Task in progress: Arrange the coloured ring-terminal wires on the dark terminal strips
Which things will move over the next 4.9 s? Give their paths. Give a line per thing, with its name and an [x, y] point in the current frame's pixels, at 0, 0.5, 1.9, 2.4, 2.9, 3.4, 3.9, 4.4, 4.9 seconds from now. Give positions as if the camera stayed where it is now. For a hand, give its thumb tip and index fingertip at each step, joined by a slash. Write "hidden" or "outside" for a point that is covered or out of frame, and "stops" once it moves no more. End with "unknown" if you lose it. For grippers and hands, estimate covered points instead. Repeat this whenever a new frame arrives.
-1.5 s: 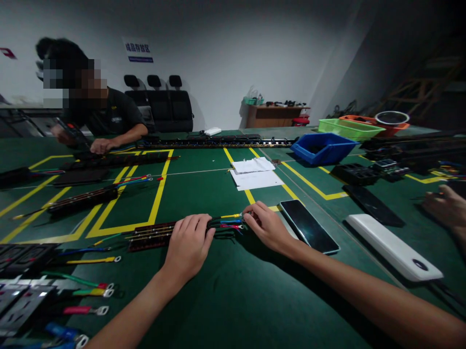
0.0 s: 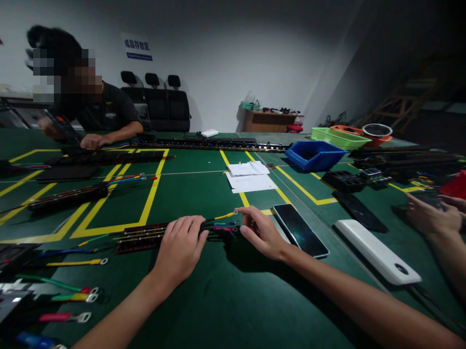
right hand: [241, 228]/[234, 214] [244, 218]/[238, 218] [240, 219]/[230, 202] [241, 218]/[231, 204] [241, 218]/[233, 215] [240, 220]/[231, 216] [240, 220]/[231, 216] [242, 218]/[234, 213] [242, 221]/[232, 219]

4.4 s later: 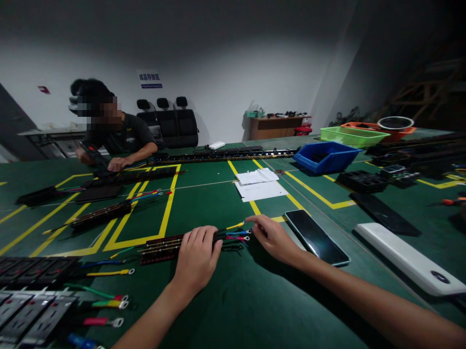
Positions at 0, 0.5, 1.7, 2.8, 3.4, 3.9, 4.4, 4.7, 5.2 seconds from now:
right hand: [254, 227]/[246, 222] [255, 229]/[244, 227] [256, 231]/[244, 221] [252, 235]/[243, 217] [253, 234]/[243, 217] [252, 227]/[245, 226] [252, 226]/[260, 243] [252, 226]/[247, 228] [254, 226]/[256, 239]

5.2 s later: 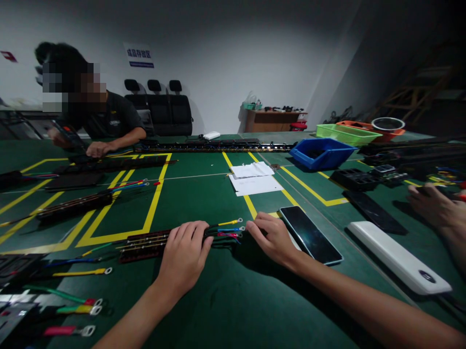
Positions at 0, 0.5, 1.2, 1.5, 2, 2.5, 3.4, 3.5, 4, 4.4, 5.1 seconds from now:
right hand: [248, 224]/[249, 236] [247, 226]/[245, 235] [243, 231]/[238, 220] [245, 223]/[245, 226] [242, 230]/[237, 213] [246, 225]/[237, 216] [245, 229]/[237, 221] stops

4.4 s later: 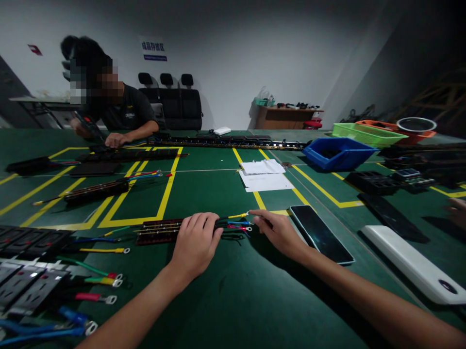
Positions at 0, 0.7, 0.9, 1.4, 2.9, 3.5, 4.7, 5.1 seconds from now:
right hand: [255, 218]/[247, 215] [255, 219]/[247, 215] [255, 221]/[247, 218] [256, 225]/[246, 218] [255, 223]/[244, 204] [256, 223]/[246, 214] [255, 229]/[245, 203] [258, 222]/[254, 223]

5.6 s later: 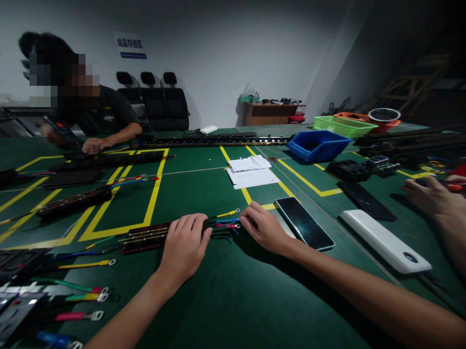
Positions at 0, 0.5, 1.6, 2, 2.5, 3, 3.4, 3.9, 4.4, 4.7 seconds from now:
right hand: [242, 219]/[242, 223] [244, 214]/[242, 212] [240, 223]/[234, 205] [240, 223]/[233, 203] [235, 238]/[232, 202] [238, 229]/[232, 205] [237, 224]/[232, 208] [238, 223]/[233, 209] [239, 223]/[233, 206] [239, 226]/[233, 202]

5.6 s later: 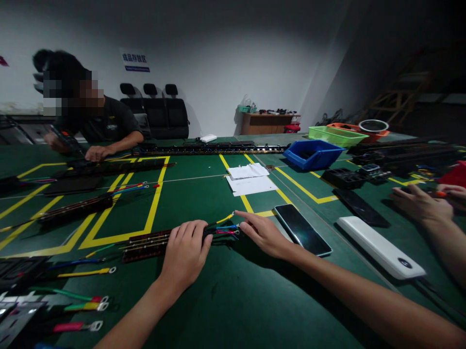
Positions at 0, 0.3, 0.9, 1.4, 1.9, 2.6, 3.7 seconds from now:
right hand: [241, 223]/[234, 213] [246, 221]/[246, 235] [246, 224]/[245, 235] [244, 224]/[237, 219] [242, 228]/[244, 239] [244, 223]/[238, 220] [245, 227]/[238, 226]

